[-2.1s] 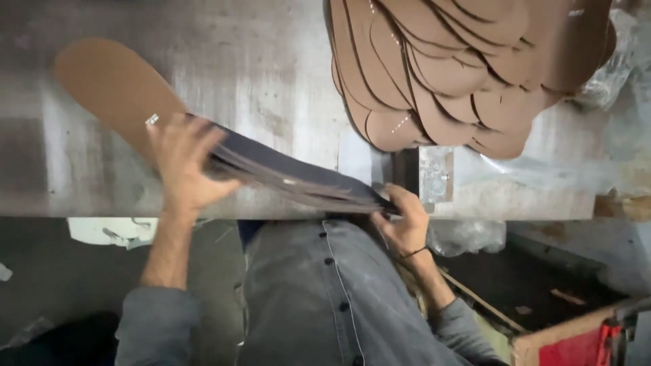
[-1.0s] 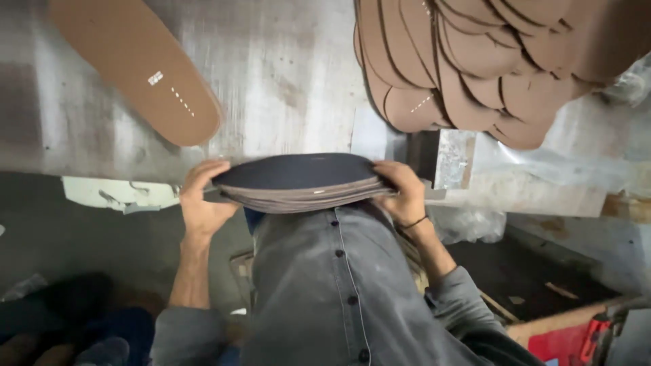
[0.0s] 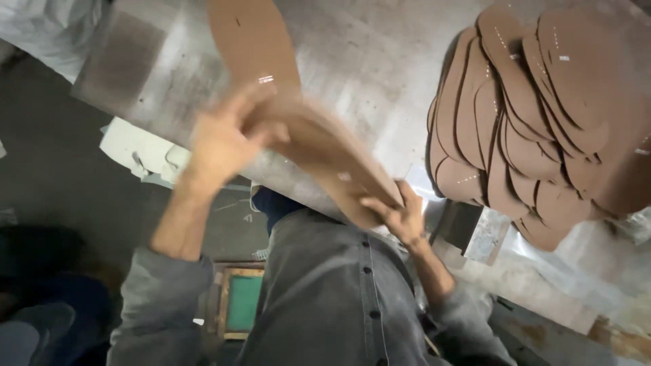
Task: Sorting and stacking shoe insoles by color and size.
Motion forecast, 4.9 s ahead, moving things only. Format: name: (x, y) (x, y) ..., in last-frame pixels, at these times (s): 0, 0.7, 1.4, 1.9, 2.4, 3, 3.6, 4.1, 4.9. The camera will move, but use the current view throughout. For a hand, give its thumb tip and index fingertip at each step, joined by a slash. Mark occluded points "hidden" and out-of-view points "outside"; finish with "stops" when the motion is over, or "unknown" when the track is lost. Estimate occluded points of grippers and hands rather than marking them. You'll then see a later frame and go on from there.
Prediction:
stack of brown insoles: (325, 158) (284, 69) (325, 127) stops
metal bracket: (476, 232) (476, 232) (491, 245) (629, 314) (618, 308) stops
stack of brown insoles: hidden hidden hidden hidden hidden (520, 134) (553, 156) (578, 246) (499, 276)
left hand: (278, 131)/(264, 92) (287, 124)/(276, 114) unknown
right hand: (365, 198)/(382, 181) (301, 128)/(312, 139) (484, 258)/(520, 254) (615, 317)/outside outside (520, 267)/(540, 257) (545, 286)/(566, 282) (531, 270)/(605, 268) (505, 296)/(512, 261)

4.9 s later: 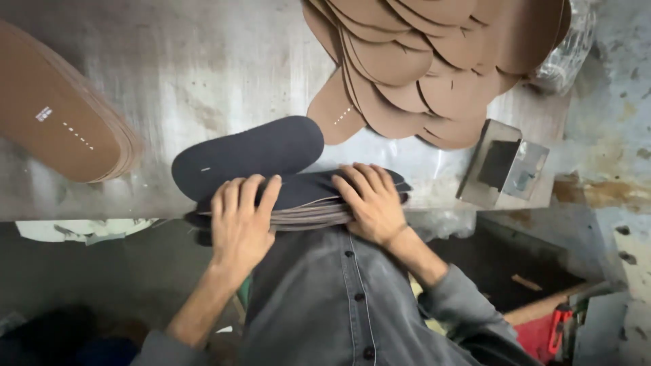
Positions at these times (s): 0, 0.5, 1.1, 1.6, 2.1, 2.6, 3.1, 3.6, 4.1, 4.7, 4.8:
stack of brown insoles: (300, 201) (296, 199) (297, 173) (310, 187) (105, 123) (18, 91) (64, 136) stops
brown insole with black back: (247, 153) (247, 153) (247, 153) (247, 153) (247, 153) (247, 153) (241, 173) (199, 185) (231, 200) (153, 237) (160, 256)
stack of brown insoles: hidden hidden hidden hidden hidden hidden hidden outside outside (356, 147) (351, 149)
left hand: (267, 216)/(276, 182) (246, 220)/(218, 188) (254, 200)/(244, 178) (251, 199)/(239, 176) outside outside (92, 194)/(27, 174) (167, 187)/(214, 142) (200, 205)/(225, 157) (141, 282)/(153, 193) (120, 334)/(125, 213)
right hand: (349, 210)/(335, 174) (366, 212)/(380, 177) (356, 192)/(359, 169) (358, 185)/(361, 164) (156, 172)/(166, 160) (57, 127)/(79, 123) (260, 170)/(259, 139) (315, 114)/(309, 83) (392, 48)/(388, 46) (287, 209)/(286, 156) (284, 249)/(273, 196)

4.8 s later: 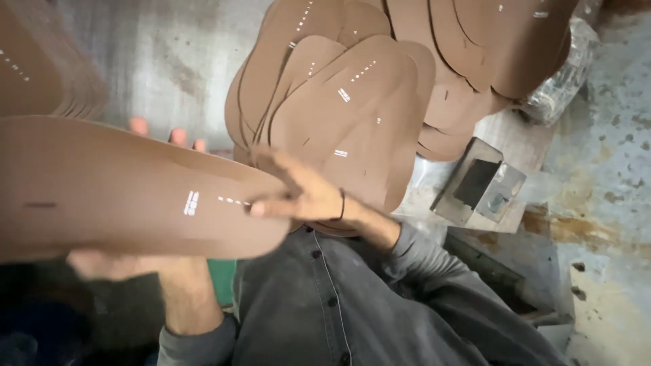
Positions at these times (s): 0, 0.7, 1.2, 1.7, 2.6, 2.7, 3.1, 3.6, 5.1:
brown insole with black back: (127, 191) (20, 95) stops
stack of brown insoles: (336, 117) (317, 123) (313, 121) (329, 129) (310, 123) (302, 121) (275, 123) (240, 141) (306, 180)
left hand: (74, 260)/(95, 140) (233, 113)/(198, 95) (218, 92)/(206, 85) (158, 93)/(138, 44) (288, 133)/(267, 112) (279, 143)/(260, 115) (244, 152)/(226, 116) (227, 172)/(227, 146) (271, 196)/(285, 164)
right hand: (258, 206)/(253, 154) (376, 149)/(397, 137) (437, 162)/(453, 159) (401, 152)/(400, 150) (327, 143)/(319, 133) (322, 159)/(316, 137) (303, 173)/(304, 127) (298, 168)/(295, 160) (336, 200)/(319, 170)

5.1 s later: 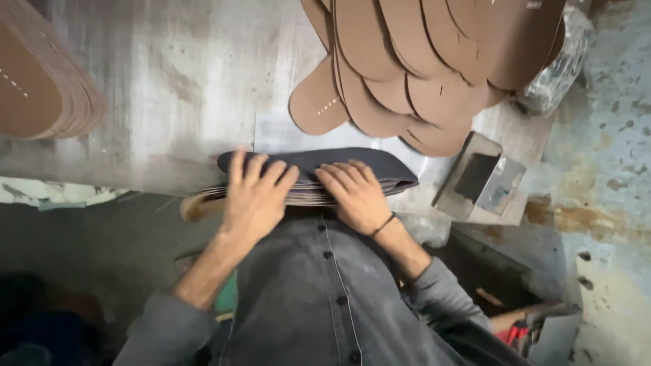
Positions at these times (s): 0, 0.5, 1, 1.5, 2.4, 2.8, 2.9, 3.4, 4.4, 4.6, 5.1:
stack of brown insoles: (310, 178) (304, 174) (285, 176) (303, 177) (52, 66) outside outside outside outside stops
loose pile of brown insoles: (427, 61) (427, 61) (427, 61) (427, 61) (427, 61) (427, 61) (427, 61) (427, 61) (397, 43) (406, 43) (370, 53)
left hand: (274, 194)/(288, 162) (263, 218)/(240, 165) (254, 196)/(248, 167) (261, 195)/(239, 156) outside outside outside outside (191, 203)/(172, 196) (210, 191)/(191, 181) (288, 23)/(269, 24)
right hand: (341, 197)/(323, 167) (359, 193)/(373, 158) (344, 184)/(337, 157) (357, 194)/(379, 154) (160, 149)/(177, 130) outside/(32, 83) (4, 90)/(53, 92) (99, 88)/(110, 78) (451, 17)/outside (435, 36)/(471, 14) (474, 92)/(510, 101)

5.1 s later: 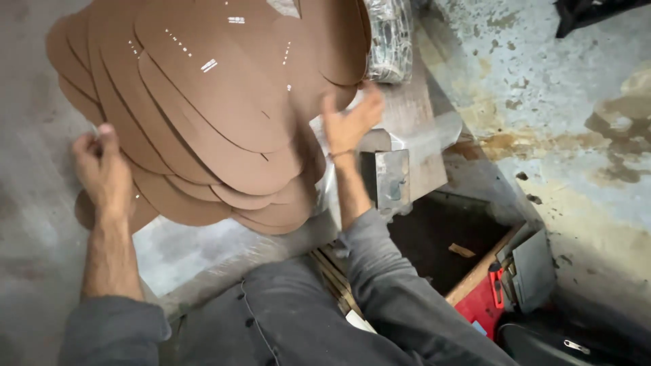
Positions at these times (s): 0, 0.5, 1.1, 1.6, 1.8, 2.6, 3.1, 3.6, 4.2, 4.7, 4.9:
loose pile of brown insoles: (209, 107) (227, 114) (200, 154) (113, 218) (113, 218) (113, 218) (141, 188) (116, 205) (154, 202) outside outside
brown insole with black back: (137, 208) (137, 208) (131, 272) (126, 322) (93, 347) (112, 316) (118, 209) hidden hidden hidden hidden
small bunch of brown insoles: hidden (340, 57) (284, 51) (304, 31) (234, 69) (180, 175) (204, 138) hidden hidden hidden hidden
stack of brown insoles: hidden hidden hidden hidden hidden hidden hidden (125, 188) (120, 192) outside (140, 241)
left hand: (106, 129)/(97, 133) (171, 134)/(141, 121) (146, 199)/(115, 187) (109, 284)/(99, 281) (68, 333)/(57, 327) (38, 348)/(61, 308) (133, 230)/(88, 234) (93, 228)/(59, 244) (106, 231)/(75, 227) outside (157, 309)/(145, 287)
right hand: (326, 91)/(364, 82) (346, 66)/(352, 70) (295, 112)/(297, 108) (309, 34)/(297, 11) (241, 104)/(230, 84) (232, 231)/(226, 211) (261, 150)/(257, 145) (204, 175)/(204, 147) (187, 213)/(190, 168) (189, 270)/(201, 211) (196, 273)/(167, 245)

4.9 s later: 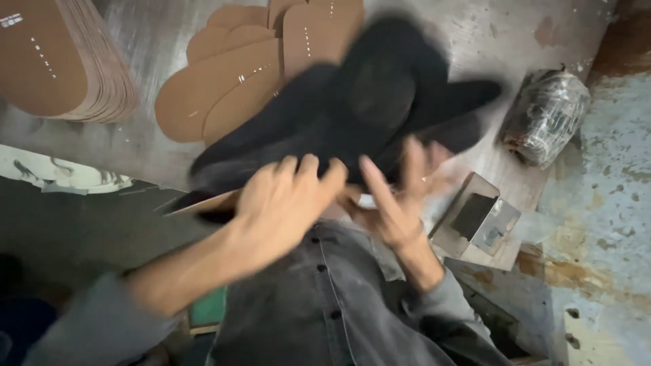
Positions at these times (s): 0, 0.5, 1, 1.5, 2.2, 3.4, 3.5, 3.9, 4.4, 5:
stack of brown insoles: (341, 127) (313, 163) (315, 173) (311, 186) (309, 182) (316, 159) (316, 142) (292, 141) outside (12, 3)
left hand: (308, 185)/(318, 162) (290, 183)/(299, 164) (267, 180)/(281, 153) (275, 188)/(276, 160) (244, 182)/(240, 158) (276, 156)/(252, 122) (282, 159)/(254, 123) (198, 142)/(185, 110) outside (33, 139)/(50, 139)
right hand: (334, 183)/(367, 142) (358, 183)/(343, 158) (377, 188)/(368, 149) (354, 200)/(345, 172) (376, 192)/(374, 167) (365, 169)/(383, 141) (361, 165)/(380, 138) (341, 161)/(345, 138) (5, 53)/(31, 61) (278, 119)/(287, 59)

